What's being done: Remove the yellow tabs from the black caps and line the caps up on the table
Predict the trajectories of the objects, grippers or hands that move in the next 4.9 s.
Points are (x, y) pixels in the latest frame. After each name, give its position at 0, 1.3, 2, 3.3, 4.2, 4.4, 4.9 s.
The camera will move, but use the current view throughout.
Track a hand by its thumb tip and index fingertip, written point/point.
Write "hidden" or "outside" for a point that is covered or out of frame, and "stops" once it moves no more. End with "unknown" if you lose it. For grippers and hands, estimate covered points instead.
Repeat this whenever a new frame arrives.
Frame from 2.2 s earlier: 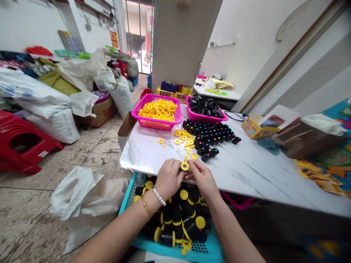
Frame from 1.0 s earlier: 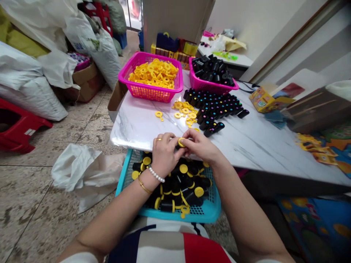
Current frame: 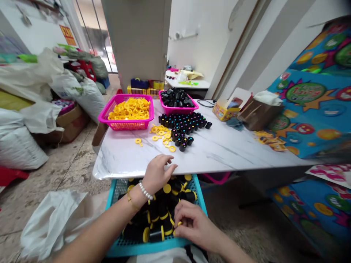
yellow ring tab: (179, 224) (173, 164) (165, 160) (165, 159) (166, 162) (166, 161) (166, 188)
black cap: hidden (163, 163) (161, 163) hidden (161, 163) (161, 164) (160, 192)
left hand: (176, 165)/(175, 160) (166, 166)/(163, 161) (166, 167)/(163, 163) (167, 155)/(163, 165) (167, 167)/(165, 163) (167, 167)/(163, 163) (167, 193)/(165, 187)
right hand: (175, 231)/(177, 231) (171, 158)/(168, 159) (161, 155)/(162, 159) (160, 158)/(159, 156) (159, 159)/(163, 158) (162, 157)/(164, 158) (162, 179)/(164, 182)

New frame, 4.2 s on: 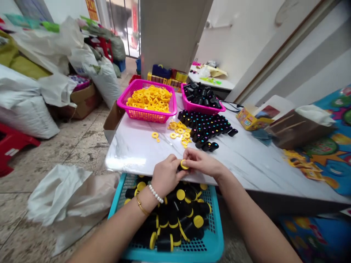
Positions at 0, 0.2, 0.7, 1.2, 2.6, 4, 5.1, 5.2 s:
yellow ring tab: (184, 165) (184, 165) (182, 196) hidden hidden hidden hidden hidden
black cap: (181, 167) (181, 167) (178, 200) hidden hidden hidden hidden hidden
yellow ring tab: (155, 136) (155, 136) (155, 136) (159, 138) (219, 164) (184, 157) stops
black cap: hidden hidden hidden hidden (196, 150) (181, 160) stops
left hand: (186, 172)/(184, 167) (186, 172)/(181, 166) (186, 203)/(183, 195) (162, 141)/(160, 138) (196, 153)/(195, 150) (185, 164)/(180, 161) (184, 163)/(184, 162) (185, 162)/(185, 162)
right hand: (181, 162)/(184, 162) (185, 160)/(184, 161) (184, 186)/(184, 189) (202, 187)/(198, 190) (218, 163)/(214, 161) (185, 152)/(185, 154) (184, 157)/(184, 157) (183, 157)/(183, 156)

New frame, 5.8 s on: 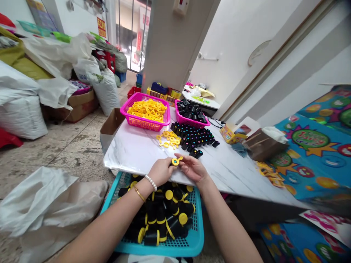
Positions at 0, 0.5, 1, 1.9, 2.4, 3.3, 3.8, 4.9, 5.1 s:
yellow ring tab: (175, 161) (176, 163) (174, 171) hidden hidden hidden hidden hidden hidden
black cap: (173, 164) (174, 165) (172, 175) hidden hidden hidden hidden hidden hidden
yellow ring tab: hidden hidden hidden (176, 158) (206, 168) (176, 163) (168, 161) (170, 158) (170, 159)
left hand: (175, 167)/(176, 164) (175, 167)/(175, 164) (175, 176)/(175, 173) (169, 156)/(169, 158) (193, 160)/(187, 153) (170, 168)/(169, 163) (170, 169)/(165, 163) (170, 159)/(168, 162) (172, 158)/(169, 162)
right hand: (183, 157)/(176, 155) (181, 157)/(175, 157) (175, 168)/(176, 168) (191, 174)/(189, 167) (205, 168)/(202, 166) (175, 161)/(178, 162) (167, 156)/(173, 158) stops

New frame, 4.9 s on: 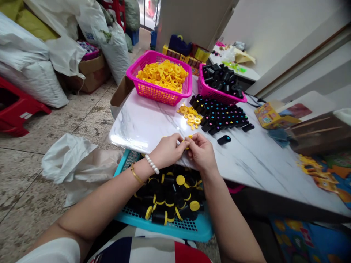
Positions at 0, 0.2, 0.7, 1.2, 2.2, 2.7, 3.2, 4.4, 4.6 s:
yellow ring tab: (188, 139) (189, 140) (186, 144) (189, 146) (179, 155) (179, 167) hidden hidden hidden
black cap: (185, 147) (186, 146) (184, 150) (185, 148) (172, 155) (172, 164) hidden hidden hidden
yellow ring tab: hidden (165, 134) (165, 134) (165, 134) (170, 136) (176, 145) (246, 157) (212, 137) (203, 135)
black cap: (224, 140) (224, 140) (224, 140) (224, 140) (224, 140) (224, 140) (224, 140) (196, 133) (194, 133)
left hand: (189, 139)/(185, 143) (191, 139)/(186, 143) (188, 137)/(185, 143) (190, 149)/(192, 147) (166, 136)/(168, 130) (171, 145)/(171, 140) (226, 151)/(216, 157) (196, 138)/(199, 133) (194, 140)/(195, 133)
right hand: (186, 135)/(191, 140) (187, 135)/(189, 140) (188, 143)/(189, 139) (203, 133)/(192, 139) (194, 166)/(189, 166) (184, 171)/(180, 158) (231, 155)/(226, 155) (209, 141)/(209, 134) (209, 141)/(206, 129)

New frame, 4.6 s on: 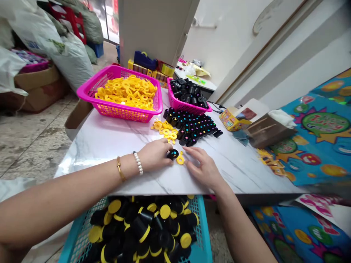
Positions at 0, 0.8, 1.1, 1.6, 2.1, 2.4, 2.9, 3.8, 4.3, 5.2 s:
yellow ring tab: (180, 159) (186, 155) (178, 156) (177, 154) (176, 155) (177, 158) (177, 153) (178, 188) hidden hidden
black cap: (172, 154) (173, 155) (172, 155) (172, 155) (171, 157) (174, 162) (172, 154) (173, 189) hidden hidden
left hand: (172, 163)/(173, 154) (175, 163)/(173, 158) (176, 162)/(176, 161) (177, 162)/(175, 161) (176, 162)/(174, 160) (182, 151)/(175, 161) (180, 162)/(175, 158) (175, 201)/(177, 199) (182, 184)/(183, 175) (197, 136)/(186, 128)
right hand: (188, 161)/(183, 149) (183, 159)/(183, 151) (179, 153)/(180, 154) (178, 147)/(181, 152) (176, 148)/(180, 152) (176, 148)/(180, 152) (186, 145)/(182, 153) (177, 195)/(176, 178) (201, 147)/(201, 144) (207, 139)/(207, 135)

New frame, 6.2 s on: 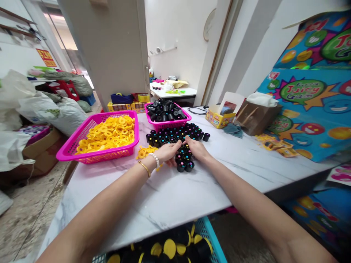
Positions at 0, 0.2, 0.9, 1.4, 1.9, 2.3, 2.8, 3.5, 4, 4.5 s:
bunch of black caps: (185, 158) (185, 158) (181, 174) stops
yellow ring tab: hidden hidden hidden hidden hidden (136, 172) (128, 182) stops
yellow ring tab: hidden hidden hidden hidden hidden (126, 180) (150, 230) (188, 223) (170, 209) (167, 206)
black cap: (182, 167) (182, 166) (173, 185) (172, 186) (172, 186) (172, 186) (172, 186) (172, 197) (167, 210) (166, 213)
left hand: (183, 141)/(181, 148) (183, 142)/(182, 149) (172, 165)/(170, 174) (152, 162)/(152, 157) (147, 173)/(145, 174) (129, 184)/(128, 188) (145, 237)/(150, 206) (176, 204)/(174, 193) (172, 218)/(172, 214) (171, 215)/(173, 217)
right hand: (186, 136)/(183, 145) (186, 138)/(183, 147) (180, 151)/(170, 159) (208, 136)/(192, 146) (237, 194)/(229, 196) (187, 238)/(181, 250) (152, 243)/(148, 235) (186, 218)/(188, 213) (167, 203)/(171, 202) (168, 204)/(174, 203)

